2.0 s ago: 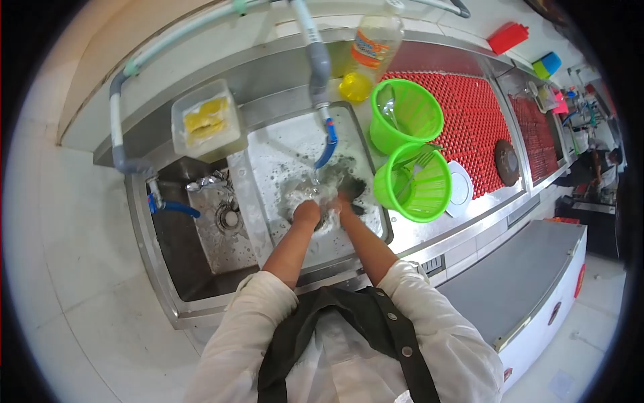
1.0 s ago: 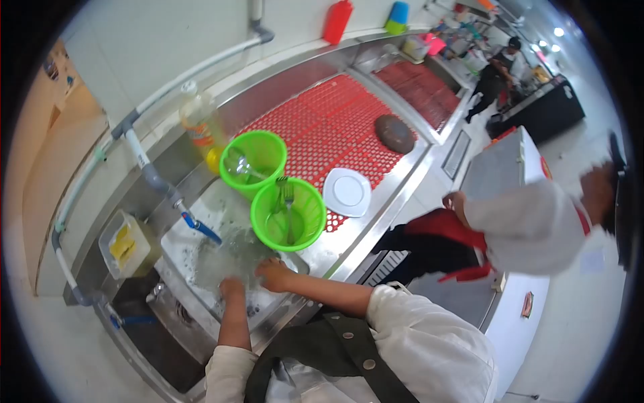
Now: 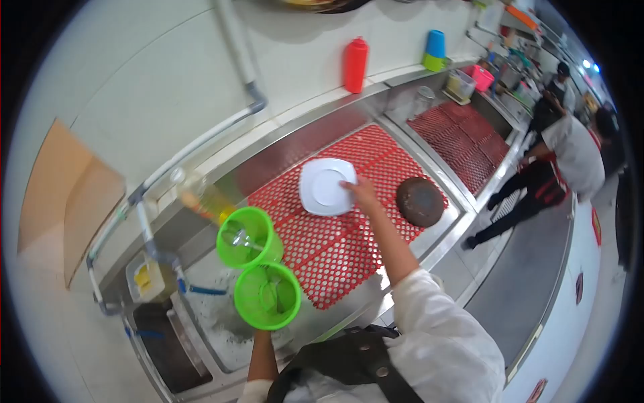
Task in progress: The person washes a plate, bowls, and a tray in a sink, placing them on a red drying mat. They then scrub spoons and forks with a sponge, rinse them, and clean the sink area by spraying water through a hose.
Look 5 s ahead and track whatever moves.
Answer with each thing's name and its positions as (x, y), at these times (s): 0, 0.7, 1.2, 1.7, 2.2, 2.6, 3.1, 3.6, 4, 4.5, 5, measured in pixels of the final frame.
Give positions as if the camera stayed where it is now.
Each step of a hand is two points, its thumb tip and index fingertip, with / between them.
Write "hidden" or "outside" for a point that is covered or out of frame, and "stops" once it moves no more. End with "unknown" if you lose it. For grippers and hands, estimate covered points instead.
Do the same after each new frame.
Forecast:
small white squarish saucer: (327, 186) (337, 202) (340, 201) (268, 175) (273, 175) (277, 171) stops
small cream bowl: hidden hidden hidden hidden hidden hidden hidden (233, 328) (232, 323) (230, 317) (250, 315)
left hand: (273, 303)/(273, 301) (251, 304)/(254, 301) (238, 289)/(243, 285) (238, 311)/(235, 306) (242, 321)/(239, 318) (244, 318)/(239, 315) (253, 313)/(245, 311) (236, 329)/(236, 322) (233, 334)/(228, 325) (227, 372)/(217, 360) (195, 341)/(196, 329)
right hand: (342, 183)/(343, 179) (350, 206)/(362, 196) (352, 203)/(366, 193) (277, 162)/(268, 162) (273, 164)/(262, 155) (283, 182)/(267, 159) (350, 272)/(352, 269) (234, 334)/(223, 320) (257, 322)/(254, 319) (230, 304)/(228, 308) (244, 306)/(253, 305)

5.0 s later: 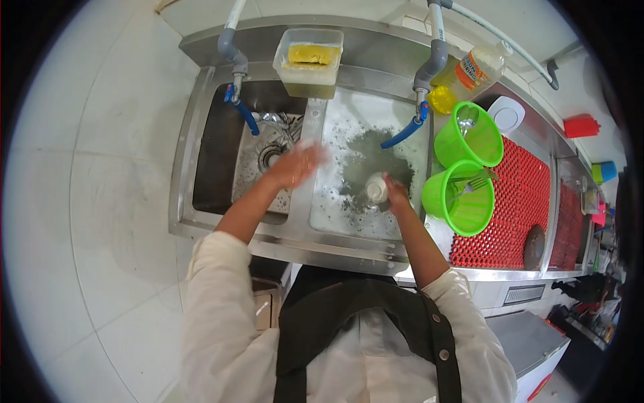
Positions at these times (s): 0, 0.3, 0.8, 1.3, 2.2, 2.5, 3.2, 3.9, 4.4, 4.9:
small cream bowl: (377, 187) (366, 186) (356, 177) (522, 192) (498, 202) stops
white square tray: hidden hidden hidden hidden hidden hidden (371, 152) (361, 177) (400, 189) (553, 145)
left hand: (314, 169)/(327, 158) (287, 133)/(283, 130) (295, 178)/(287, 166) unknown
right hand: (383, 175)/(384, 180) (371, 175)/(369, 178) (367, 170)/(353, 164) (535, 207)/(537, 190) (351, 189)/(347, 182) (349, 187)/(352, 182) (395, 167)/(396, 160) (375, 183)/(373, 179) (418, 213)/(417, 194) (588, 147)/(578, 142)

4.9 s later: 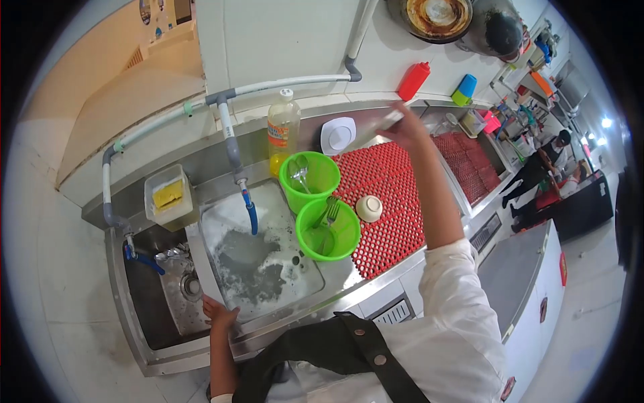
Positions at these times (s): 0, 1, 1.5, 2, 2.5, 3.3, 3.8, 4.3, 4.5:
white square tray: (372, 129) (340, 126) stops
round white plate: hidden hidden hidden hidden (230, 241) (410, 118) (389, 119) stops
left hand: (238, 310)/(200, 295) (238, 305)/(202, 293) (238, 309)/(199, 294) (237, 312)/(200, 296) (237, 312)/(199, 296) (235, 309)/(199, 293) (233, 310)/(196, 297) (243, 298)/(214, 278) (234, 281)/(213, 259)
right hand: (393, 102)/(388, 106) (342, 114)/(346, 115) (248, 273)/(245, 261) (252, 269)/(254, 265) (233, 238)/(240, 230) (418, 107)/(414, 100) (389, 100)/(383, 95) (384, 124)/(373, 117) (359, 199)/(343, 195)

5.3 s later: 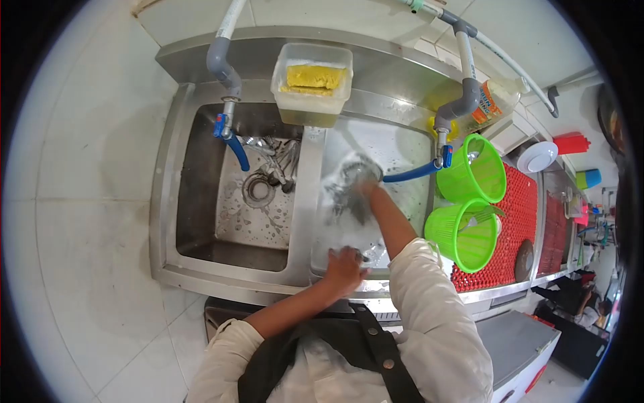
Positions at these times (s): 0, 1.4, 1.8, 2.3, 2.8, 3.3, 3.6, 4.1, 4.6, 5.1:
large white bowl: hidden (379, 221) (571, 202) (507, 193) stops
large white bowl: hidden hidden hidden hidden hidden hidden hidden hidden (369, 208) (508, 231)
left hand: (364, 271)/(360, 255) (321, 220)/(326, 205) (329, 235)/(329, 216) (391, 257)/(386, 240) (349, 245)/(347, 230) (216, 288)/(212, 277) (209, 283)/(207, 273) (219, 279)/(216, 269) (249, 274)/(245, 261) (503, 247)/(474, 182)
right hand: (351, 188)/(349, 180) (393, 220)/(399, 210) (588, 216)/(578, 201) (525, 196)/(515, 190) (556, 248)/(555, 229) (349, 197)/(353, 188) (356, 210)/(362, 200) (365, 203)/(374, 196) (371, 200)/(372, 201) (545, 216)/(526, 199)

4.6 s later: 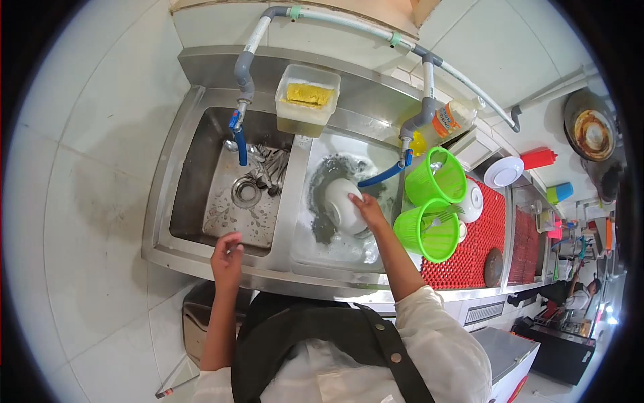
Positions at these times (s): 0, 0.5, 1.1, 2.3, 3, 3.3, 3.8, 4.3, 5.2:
large white bowl: (345, 206) (455, 202) (488, 199) (474, 200) stops
left hand: (240, 248)/(238, 236) (449, 211)/(423, 166) (488, 188)/(472, 182) (509, 192)/(494, 185) (323, 282)/(336, 262) (261, 249)/(260, 228) (288, 269)/(295, 249) (298, 240)/(302, 214) (302, 235)/(304, 208)
right hand: (347, 199)/(347, 201) (493, 198)/(473, 185) (498, 201)/(497, 197) (508, 209)/(513, 206) (318, 207)/(316, 203) (345, 218)/(339, 219) (311, 183)/(301, 181) (353, 232)/(357, 226) (359, 231)/(356, 218)

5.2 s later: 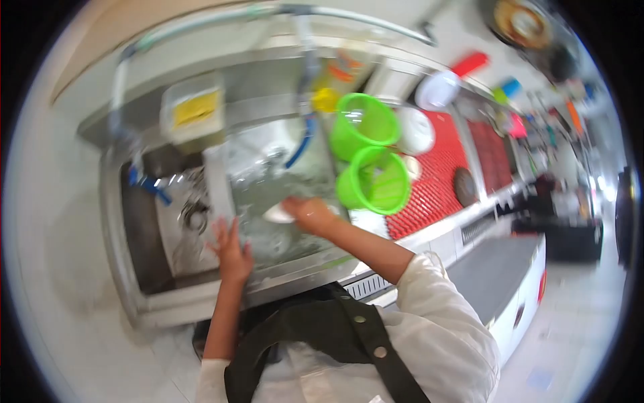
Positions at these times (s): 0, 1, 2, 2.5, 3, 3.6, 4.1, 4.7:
small white sauce dish: (280, 213) (408, 226) stops
small cream bowl: hidden hidden hidden hidden hidden (269, 218) (293, 202) (307, 193)
left hand: (246, 244)/(234, 220) (242, 248)/(230, 226) (199, 297)/(184, 283) (205, 297)/(190, 283) (279, 256)/(281, 235) (251, 243)/(229, 225) (271, 194)/(247, 191) (266, 196)/(261, 192)
right hand: (297, 216)/(287, 206) (388, 254)/(387, 248) (278, 231)/(275, 227) (279, 248)/(277, 245) (269, 243)/(269, 241) (274, 209)/(267, 207) (294, 208)/(294, 197) (308, 198)/(308, 185)

